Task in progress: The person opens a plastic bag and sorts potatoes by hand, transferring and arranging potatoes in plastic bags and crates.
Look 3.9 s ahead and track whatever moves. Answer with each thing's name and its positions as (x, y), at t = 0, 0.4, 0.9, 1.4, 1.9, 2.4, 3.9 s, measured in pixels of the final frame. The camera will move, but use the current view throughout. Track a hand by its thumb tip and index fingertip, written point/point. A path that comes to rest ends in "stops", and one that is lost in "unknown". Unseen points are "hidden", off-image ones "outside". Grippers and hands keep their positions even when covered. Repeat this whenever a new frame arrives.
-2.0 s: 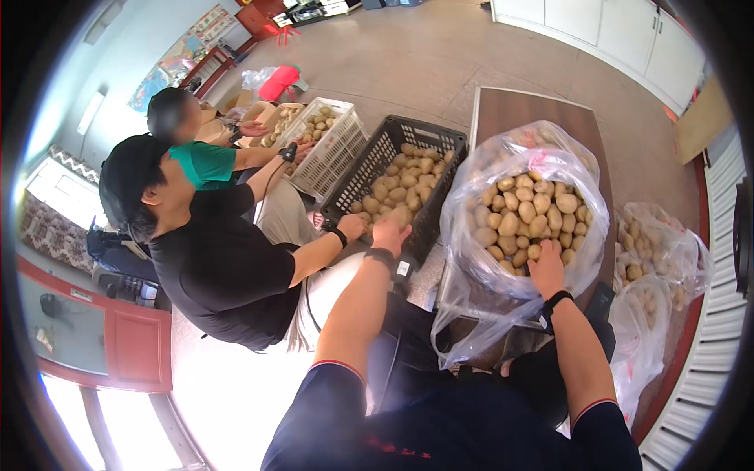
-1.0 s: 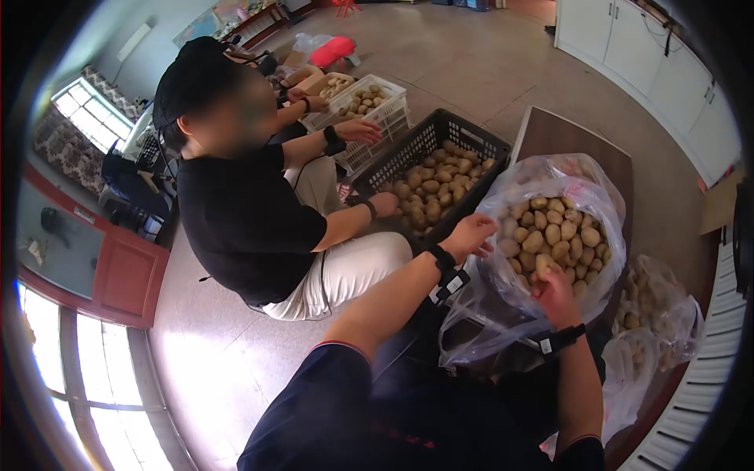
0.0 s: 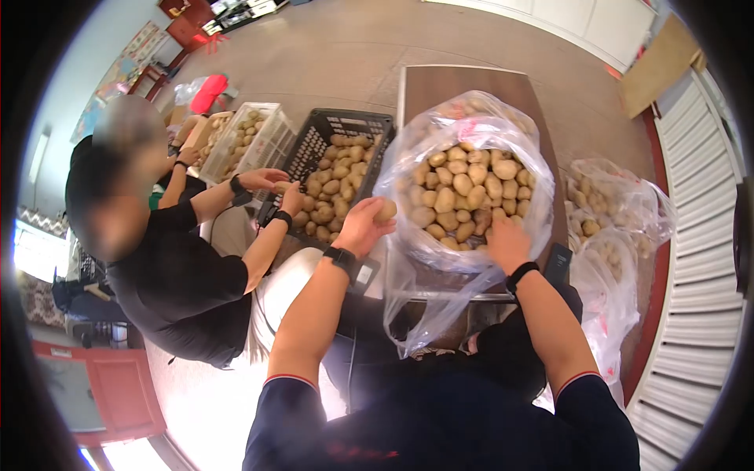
yellow-brown potato: (384, 211) (340, 210) (323, 211) hidden hidden hidden hidden
large yellow-brown potato: hidden hidden hidden (476, 226) (419, 234) (388, 217) hidden
left hand: (379, 201)/(385, 199) (334, 206)/(337, 203) (331, 215)/(333, 212) (362, 202)/(360, 198) (400, 207)/(408, 217) (380, 201)/(392, 207) (336, 205)/(337, 203)
right hand: (492, 234)/(496, 231) (494, 240)/(498, 232) (486, 246)/(497, 232) (485, 217)/(479, 225) (424, 231)/(422, 228) (478, 215)/(484, 205) (500, 249)/(512, 234)

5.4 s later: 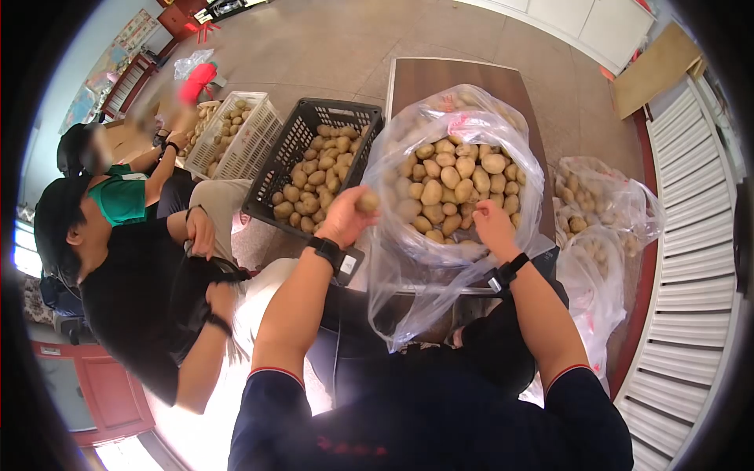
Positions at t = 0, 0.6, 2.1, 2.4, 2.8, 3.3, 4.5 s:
yellow-brown potato: (366, 203) (319, 209) hidden hidden hidden hidden hidden
yellow-brown potato: hidden hidden (408, 222) (396, 215) (348, 196) (312, 207) hidden
left hand: (367, 188)/(374, 192) (311, 198)/(315, 198) (401, 202)/(411, 214) (397, 202)/(396, 209) (342, 187)/(348, 188) (327, 210)/(321, 209) (357, 192)/(354, 189)
right hand: (473, 213)/(476, 207) (466, 248)/(475, 240) (414, 220)/(414, 220) (433, 220)/(432, 217) (497, 210)/(503, 202) (500, 221)/(511, 207) (490, 231)/(502, 223)

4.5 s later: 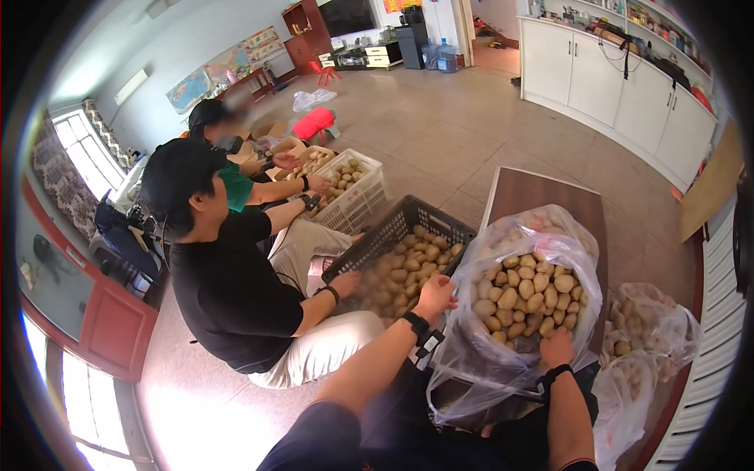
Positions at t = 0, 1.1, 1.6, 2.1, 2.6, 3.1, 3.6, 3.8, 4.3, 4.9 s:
yellow-brown potato: hidden (484, 324) (444, 289) (413, 286) hidden hidden hidden hidden hidden hidden
yellow-brown potato: hidden hidden hidden hidden hidden hidden (519, 331) (500, 324) (468, 313) (438, 291)
left hand: (452, 282)/(449, 278) (491, 307)/(494, 317) (444, 277)/(447, 283) (419, 285)/(420, 281) (413, 295)/(404, 287) (409, 273)/(411, 276) (465, 290)/(459, 284) (489, 314)/(486, 299) (479, 304)/(481, 302) (445, 288)/(445, 279)
right hand: (547, 341)/(559, 335) (493, 319)/(492, 321) (550, 333)/(555, 329) (537, 353)/(551, 344) (537, 353)/(550, 344) (538, 340)/(547, 333) (528, 319)/(524, 316) (511, 320)/(503, 310) (523, 305)/(519, 307) (598, 233)/(592, 238)

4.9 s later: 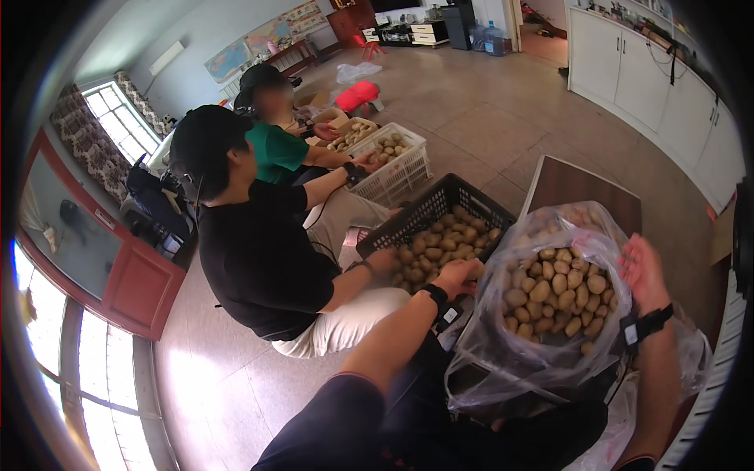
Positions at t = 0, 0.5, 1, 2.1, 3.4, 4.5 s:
yellow-brown potato: (472, 274) (451, 264) (441, 264) hidden hidden hidden
yellow-brown potato: hidden hidden hidden (568, 319) (502, 287) (453, 263)
left hand: (480, 272)/(480, 263) (456, 267)/(454, 262) (439, 252)/(444, 260) (494, 269)/(493, 269) (508, 281)/(510, 284) (451, 260)/(450, 253)
right hand: (638, 237)/(631, 241) (584, 307)/(582, 307) (580, 323)/(587, 317) (580, 319)/(574, 309) (573, 314)/(578, 307) (579, 335)/(591, 326)

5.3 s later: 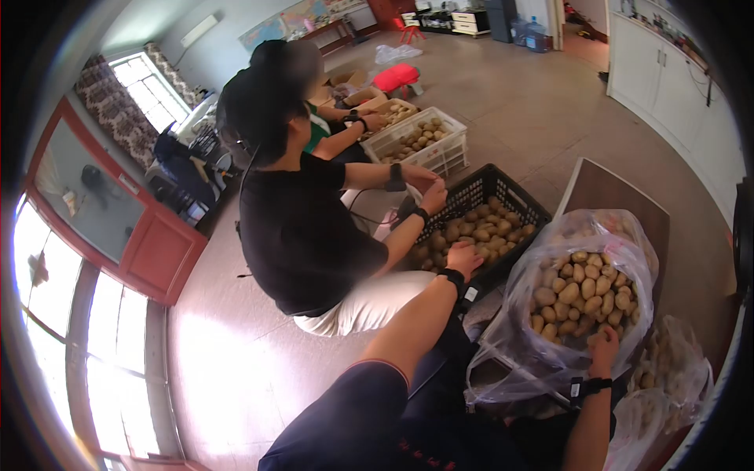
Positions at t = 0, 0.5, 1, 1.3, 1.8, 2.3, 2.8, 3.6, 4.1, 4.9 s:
yellow-brown potato: hidden (586, 323) (551, 316) (545, 307) (532, 275) (497, 251) (463, 250) hidden hidden hidden
yellow-brown potato: hidden hidden hidden hidden hidden hidden hidden (580, 330) (558, 311) hidden
left hand: (472, 249)/(475, 237) (526, 262)/(522, 254) (558, 297)/(557, 300) (554, 301)/(553, 303) (535, 266)/(533, 267) (493, 256)/(492, 250) (466, 249)/(467, 243) (481, 245)/(482, 246) (548, 295)/(548, 284) (528, 271)/(529, 270)
right hand: (600, 336)/(606, 327) (591, 330)/(593, 313) (563, 311)/(554, 311) (561, 314)/(555, 313) (597, 340)/(602, 335) (596, 356)/(604, 349) (591, 349)/(596, 344) (584, 327)/(581, 324) (566, 301)/(558, 314) (550, 326)/(555, 319)

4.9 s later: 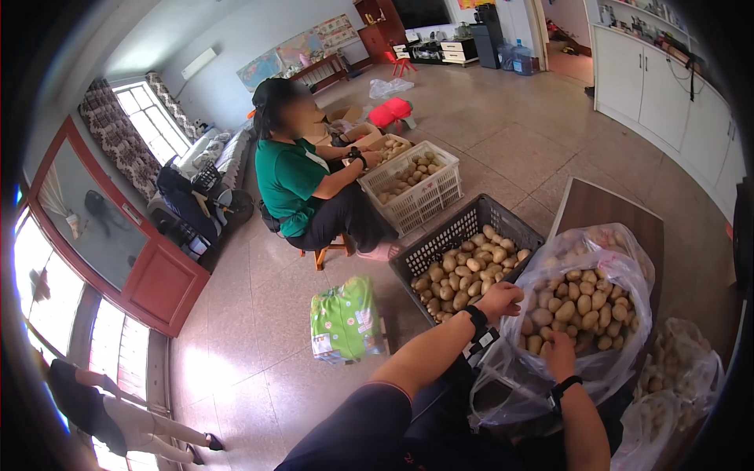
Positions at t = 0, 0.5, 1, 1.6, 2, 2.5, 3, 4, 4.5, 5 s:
yellow-brown potato: hidden hidden hidden (566, 351) (565, 334) (539, 324) hidden hidden hidden hidden
left hand: (522, 294)/(523, 293) (495, 284)/(495, 281) (482, 282)/(481, 282) (471, 287)/(469, 290) (499, 276)/(497, 275) (541, 312)/(540, 316) (528, 304)/(531, 302) (495, 302)/(495, 289) (481, 299)/(481, 288) (477, 298)/(472, 290)
right hand: (547, 345)/(552, 338) (541, 358)/(548, 344) (553, 355)/(562, 347) (571, 347)/(568, 344) (567, 341)/(565, 326) (548, 319)/(539, 325) (548, 335)/(550, 335) (545, 371)/(557, 358) (550, 366)/(561, 358) (570, 343)/(566, 341)

